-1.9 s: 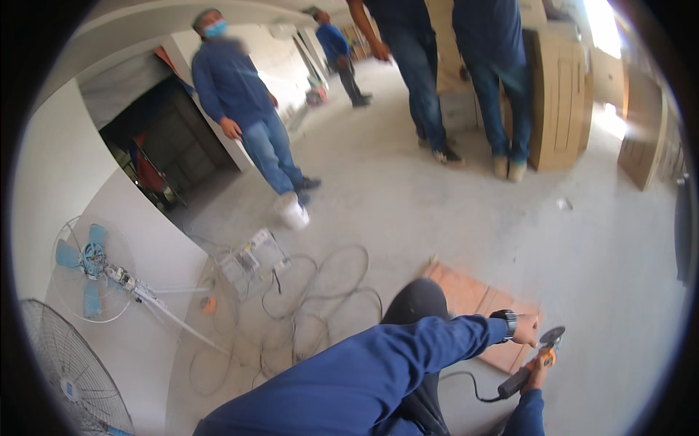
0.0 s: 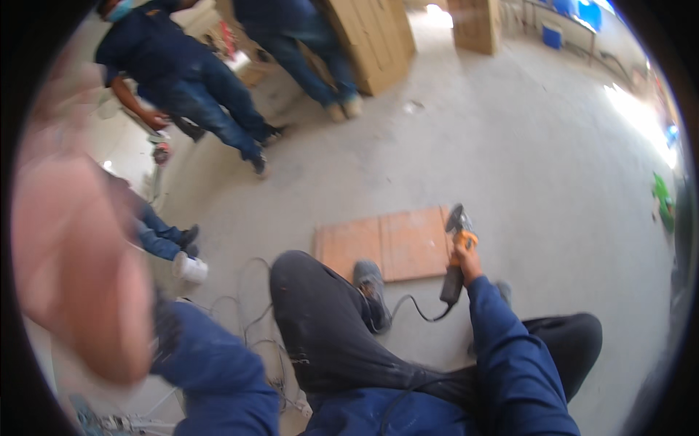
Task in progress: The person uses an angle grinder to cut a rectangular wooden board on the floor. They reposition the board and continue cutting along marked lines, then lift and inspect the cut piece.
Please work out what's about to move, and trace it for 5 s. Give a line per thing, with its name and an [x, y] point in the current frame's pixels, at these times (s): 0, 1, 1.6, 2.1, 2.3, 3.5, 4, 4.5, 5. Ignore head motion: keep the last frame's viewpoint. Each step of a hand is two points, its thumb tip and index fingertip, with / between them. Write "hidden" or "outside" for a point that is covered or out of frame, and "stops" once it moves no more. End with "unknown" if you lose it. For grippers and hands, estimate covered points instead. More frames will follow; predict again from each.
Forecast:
orange angle grinder: [461, 246] [453, 232] [453, 229] [457, 232] [459, 235] [458, 239] [458, 243] [457, 245] [457, 249]
left hand: [211, 151]/[157, 108] [474, 265]/[456, 265] [475, 259]/[459, 259] [479, 264]/[463, 263] [480, 267]/[463, 266] [478, 273]/[462, 269] [480, 278]/[464, 272] [480, 279]/[463, 275] [478, 282]/[461, 278]
right hand: [456, 247]/[456, 248] [446, 238]/[450, 237] [446, 235]/[450, 234] [449, 239]/[454, 238] [451, 240]/[455, 239] [450, 246]/[454, 243] [449, 249]/[453, 246] [449, 251]/[453, 248] [448, 255]/[453, 251]

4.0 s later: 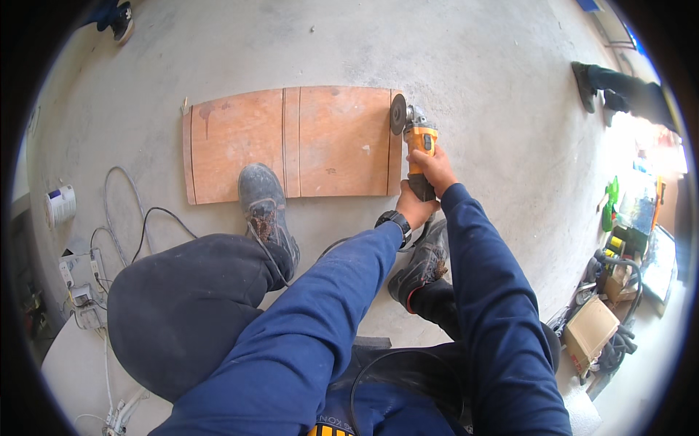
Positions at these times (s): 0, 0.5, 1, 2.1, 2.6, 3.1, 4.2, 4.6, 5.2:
orange angle grinder: [421, 145] [419, 148] [417, 154] [413, 171] [414, 178] [436, 186] [444, 186] [440, 189] [436, 185]
rectangular plywood board: [292, 142] [292, 142] [292, 142] [292, 142] [292, 142] [292, 142] [292, 142] [285, 137] [275, 151]
left hand: [439, 202]/[415, 182] [440, 206]/[412, 185] [436, 210]/[409, 189] [432, 227]/[406, 206] [432, 233]/[407, 212] [441, 242]/[422, 216] [324, 110]/[307, 88] [280, 116]/[273, 87] [248, 137]/[239, 115]
right hand: [410, 155]/[413, 147] [408, 158]/[412, 150] [406, 164]/[410, 155] [403, 183]/[408, 171] [402, 190]/[407, 178] [444, 180]/[433, 181] [432, 187]/[435, 186] [423, 185]/[436, 191] [415, 190]/[434, 198]

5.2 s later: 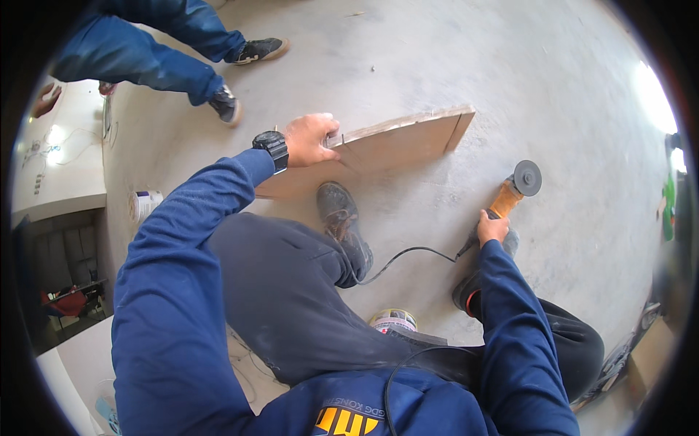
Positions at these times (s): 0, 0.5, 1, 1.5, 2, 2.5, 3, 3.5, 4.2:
rectangular plywood board: [360, 153] [371, 114] [380, 110] [382, 111] [383, 113] [347, 131] [335, 134] [333, 137] [314, 149]
left hand: [335, 154]/[327, 136] [330, 137]/[321, 124] [329, 139]/[320, 125] [330, 143]/[322, 130] [333, 146]/[324, 134] [305, 153]/[300, 135] [297, 157]/[288, 140] [302, 157]/[292, 143] [306, 153]/[299, 143]

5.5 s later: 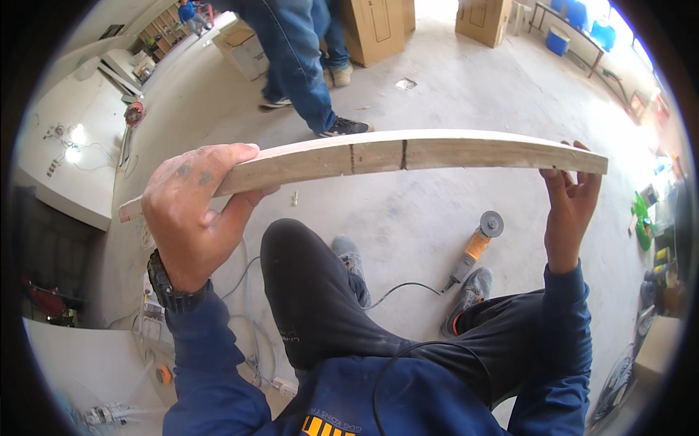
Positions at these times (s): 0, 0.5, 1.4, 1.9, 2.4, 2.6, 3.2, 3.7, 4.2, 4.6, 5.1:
rectangular plywood board: [377, 154] [384, 164] [402, 158] [371, 133] [362, 168] [336, 188] [316, 249] [348, 281] [359, 305] [341, 308] [340, 311]
left hand: [265, 180]/[249, 150] [229, 202]/[223, 161] [246, 191]/[239, 148] [301, 171]/[281, 134] [286, 151]/[289, 131] [270, 176]/[273, 159] [256, 228]/[257, 215] [279, 251]/[277, 230] [330, 277]/[337, 249] [310, 289]/[292, 273] [307, 289]/[288, 284]
right hand: [550, 162]/[572, 142] [557, 173]/[582, 152] [564, 170]/[585, 154] [567, 165]/[571, 151] [522, 168]/[526, 170] [486, 190]/[495, 178] [437, 274]/[456, 270] [394, 307]/[424, 297] [383, 315]/[399, 283] [388, 342]/[395, 317] [376, 356]/[383, 328]

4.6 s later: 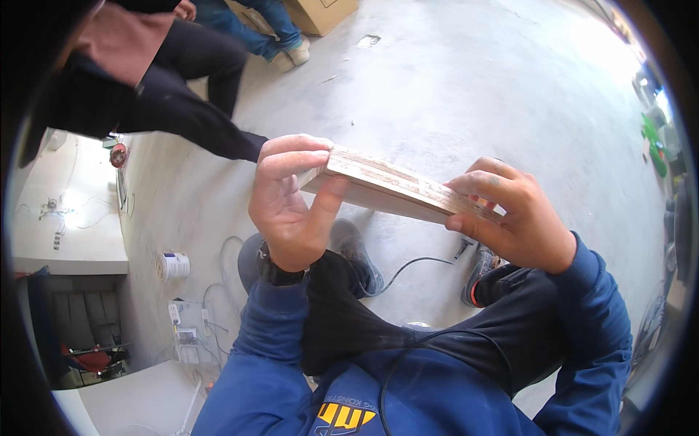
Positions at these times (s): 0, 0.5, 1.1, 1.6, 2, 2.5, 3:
rectangular plywood board: [388, 192] [387, 194] [365, 162] [346, 142] [359, 150] [369, 143] [394, 136]
left hand: [344, 178]/[319, 156] [341, 179]/[316, 166] [314, 115]/[294, 89] [249, 67]/[248, 60] [252, 80]/[255, 69] [318, 77]/[306, 59] [410, 146]/[412, 126]
right hand: [453, 228]/[451, 193] [445, 251]/[443, 207] [432, 192]/[427, 169] [429, 155]/[413, 149] [445, 187]/[419, 166] [414, 156]/[395, 124] [428, 145]/[411, 115]

